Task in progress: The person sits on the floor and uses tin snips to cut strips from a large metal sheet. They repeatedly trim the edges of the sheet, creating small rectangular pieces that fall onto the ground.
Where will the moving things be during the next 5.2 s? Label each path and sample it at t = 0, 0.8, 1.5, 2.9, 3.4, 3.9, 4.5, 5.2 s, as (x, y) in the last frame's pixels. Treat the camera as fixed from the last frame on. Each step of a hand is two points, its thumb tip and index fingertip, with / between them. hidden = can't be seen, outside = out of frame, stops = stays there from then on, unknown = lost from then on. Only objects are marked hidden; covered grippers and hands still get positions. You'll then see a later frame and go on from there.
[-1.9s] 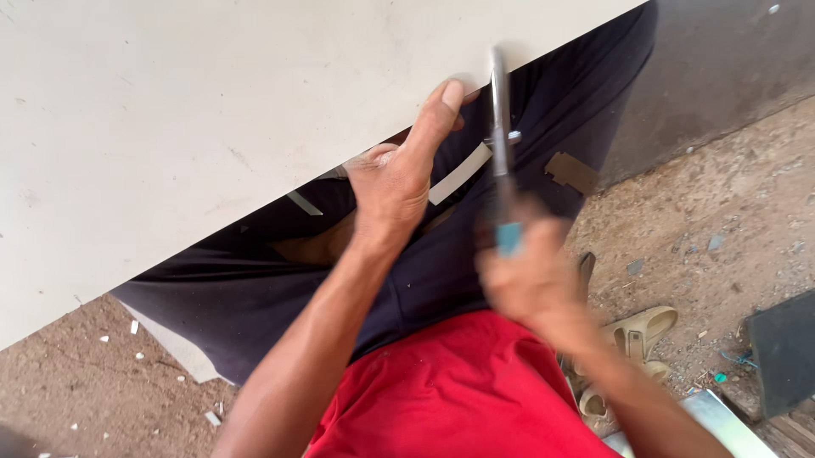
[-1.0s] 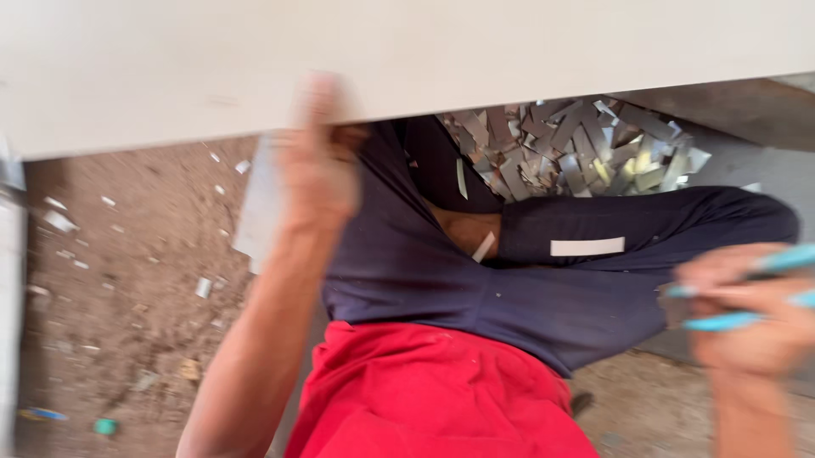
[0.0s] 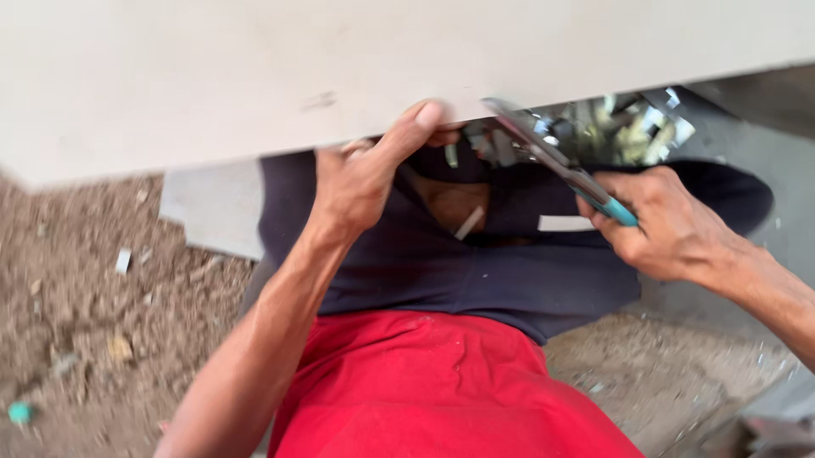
large off-white metal sheet: (344, 64) (391, 74) (333, 57) (438, 42) (584, 65) (602, 25) (593, 23) (594, 1)
tin snips with teal handles: (560, 163) (628, 189) (559, 327) stops
small brown metal scribing gauge: (684, 289) (684, 289) (684, 289) (632, 275) (658, 178) hidden hidden (565, 209)
left hand: (435, 117)/(441, 105) (588, 117)/(571, 106) (633, 107)/(607, 86) (396, 217)/(379, 199) (623, 208)/(596, 216) (638, 192)/(612, 192) (625, 205)/(596, 218) (536, 150)/(523, 163)
right hand: (612, 224)/(597, 215) (612, 238)/(624, 230) (559, 256)/(564, 239) (628, 277)/(655, 269) (689, 212)/(695, 208) (622, 287)/(621, 270) (719, 226)/(713, 201) (576, 358)/(603, 322)

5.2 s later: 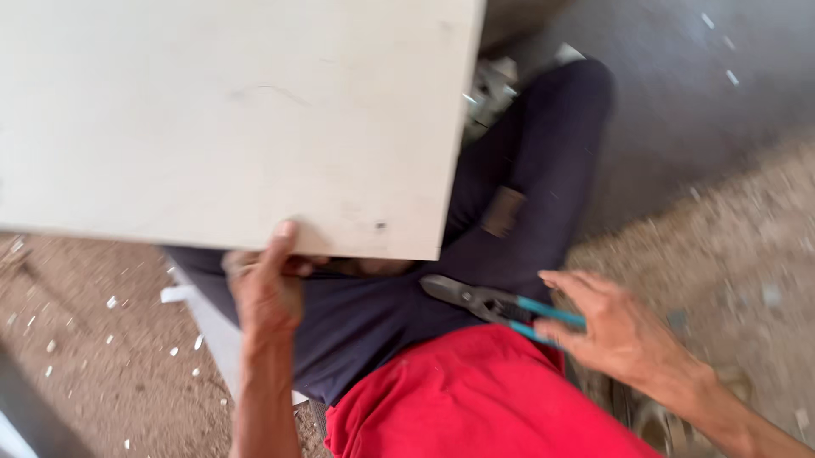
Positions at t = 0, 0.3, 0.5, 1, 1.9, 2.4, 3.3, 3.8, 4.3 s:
large off-white metal sheet: (236, 121) (312, 128) (345, 128) (380, 121) (374, 124) (247, 188) (245, 200) (256, 183) (286, 159)
tin snips with teal handles: (490, 304) (490, 324) (580, 279) (517, 230) (521, 278) (367, 280) (317, 285) (310, 269) (347, 242)
small rectangular metal strip: hidden hidden hidden hidden hidden hidden (242, 287) (252, 273) (266, 269)
left hand: (300, 211)/(310, 221) (432, 176)/(436, 174) (487, 147)/(489, 147) (506, 151)/(500, 142) (452, 176)/(445, 175) (260, 285)/(270, 278) (261, 286)/(275, 287) (280, 277)/(290, 283) (302, 269)/(310, 272)
right hand: (537, 319)/(538, 270) (537, 356)/(526, 337) (558, 335)/(542, 325) (516, 317)/(490, 284) (538, 339)/(531, 334) (451, 316)/(431, 296) (402, 313)/(387, 303) (395, 295)/(387, 288) (425, 262)/(420, 258)

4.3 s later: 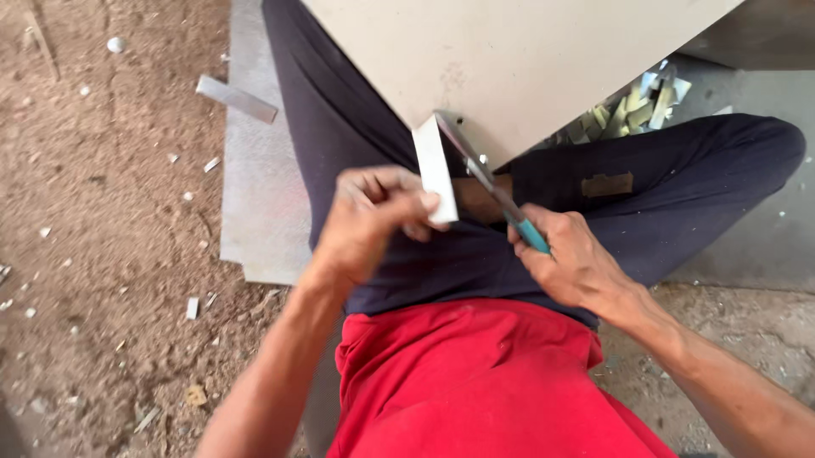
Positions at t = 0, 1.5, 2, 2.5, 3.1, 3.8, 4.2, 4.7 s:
large off-white metal sheet: (522, 57) (328, 51) (328, 60) (473, 43) (606, 31) outside (489, 3) (457, 28)
tin snips with teal handles: (493, 186) (467, 181) (463, 160) (576, 216) (617, 215) (615, 191) (569, 225) (579, 173)
small rectangular metal strip: (434, 172) hidden hidden hidden (557, 121) (557, 121) hidden hidden
left hand: (449, 191)/(446, 197) (291, 186)/(299, 152) (282, 179)/(293, 148) (449, 117)/(449, 107) (686, 138)/(675, 123) (664, 133)/(654, 126) (527, 131)/(515, 127) (421, 124)/(401, 101)
right hand: (534, 245)/(525, 238) (527, 241)/(491, 217) (511, 198)/(494, 184) (598, 289)/(554, 268) (575, 288)/(563, 225) (570, 258)/(560, 240) (589, 263)/(581, 260) (603, 232)/(587, 219)

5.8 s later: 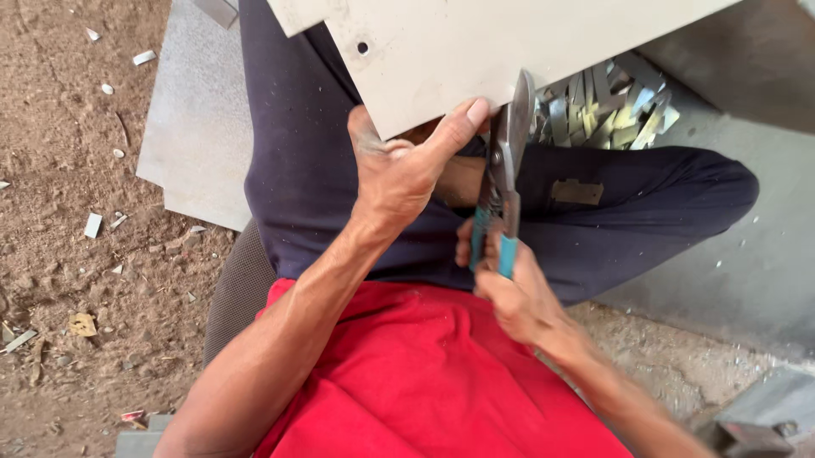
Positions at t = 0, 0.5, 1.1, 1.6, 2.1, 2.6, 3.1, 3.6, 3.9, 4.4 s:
large off-white metal sheet: (471, 45) (481, 49) (507, 55) (499, 65) (517, 55) (518, 53) (506, 8) outside outside outside
tin snips with teal handles: (504, 178) (552, 147) (562, 150) (510, 176) (501, 183) (492, 167) (551, 294) (562, 282) (562, 282) (523, 263)
left hand: (478, 110)/(474, 96) (470, 103)/(472, 101) (475, 104)/(476, 101) (507, 113)/(502, 111) (459, 115)/(458, 98) (459, 105)/(457, 95) (551, 111)/(521, 104) (551, 105)/(542, 100) (548, 101)/(536, 91) (441, 182)/(436, 155)
right hand: (489, 277)/(470, 236) (557, 212)/(543, 195) (597, 208)/(586, 199) (492, 275)/(477, 244) (525, 267)/(499, 228) (510, 236)/(497, 220) (566, 347)/(571, 339) (548, 349)/(585, 308) (518, 330)/(561, 301) (524, 285)/(539, 276)

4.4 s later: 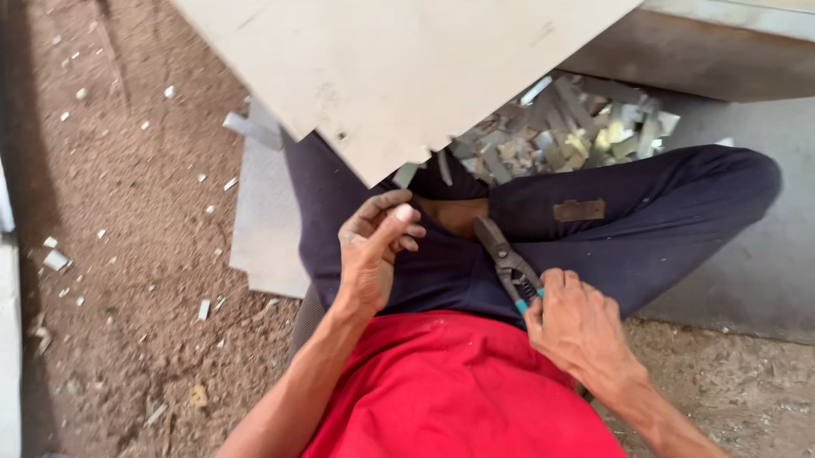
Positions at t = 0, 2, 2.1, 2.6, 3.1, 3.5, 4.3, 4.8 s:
large off-white metal sheet: (395, 64) outside outside outside outside outside outside hidden
tin snips with teal handles: (512, 270) (534, 263) (534, 268) (491, 284) stops
left hand: (403, 209)/(404, 191) (397, 159)/(414, 134) (399, 146)/(419, 118) (181, 3)/(176, 17) (242, 5)/(231, 10) (424, 139)/(428, 131) (315, 147)/(275, 111) (477, 102)/(474, 120)
right hand: (534, 297)/(550, 285) (548, 267)/(551, 245) (546, 269)/(548, 249) (492, 307)/(495, 287) (474, 110)/(505, 29) (471, 286)/(474, 258) (746, 124)/(731, 115) (685, 79)/(662, 64)

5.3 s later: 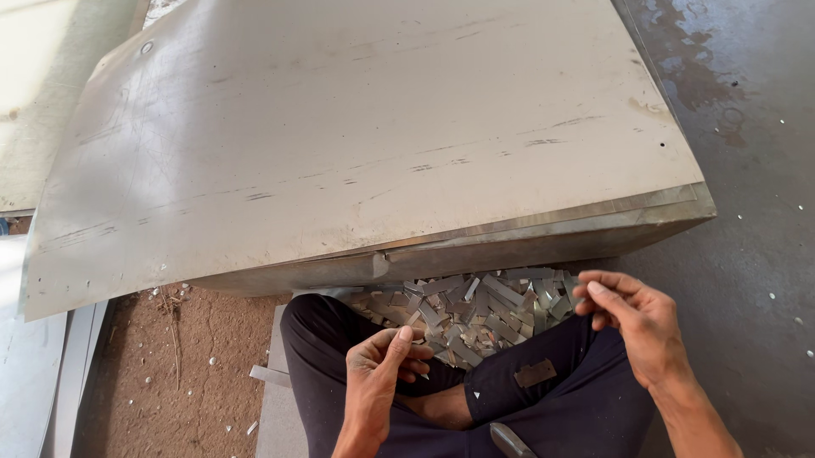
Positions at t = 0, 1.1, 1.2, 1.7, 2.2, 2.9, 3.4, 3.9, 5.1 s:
tin snips with teal handles: (514, 444) (514, 444) (514, 444) (514, 444) (514, 444) (514, 444) (514, 444) (514, 444) (581, 405)
small brown metal scribing gauge: (535, 374) (535, 374) (535, 374) (610, 349) (684, 325) (681, 329) (679, 331) (572, 303) (611, 351)
large off-white metal sheet with dark scuffs: (363, 140) (477, 159) (443, 184) (518, 219) (525, 230) (514, 228) (527, 228) (524, 223) (371, 293)
left hand: (405, 330)/(419, 336) (454, 271)/(431, 235) (480, 312)/(462, 248) (561, 282)/(618, 254) (553, 285)/(616, 267) (554, 281)/(607, 260) (556, 283)/(613, 266) (559, 294)/(616, 268) (436, 374)/(432, 354)
right hand: (600, 290)/(587, 280) (735, 198)/(738, 187) (750, 255)/(748, 255) (585, 339)/(593, 335) (668, 333)/(680, 326) (684, 304)/(688, 306) (674, 352)/(682, 346) (601, 300)/(613, 296) outside/(607, 433)

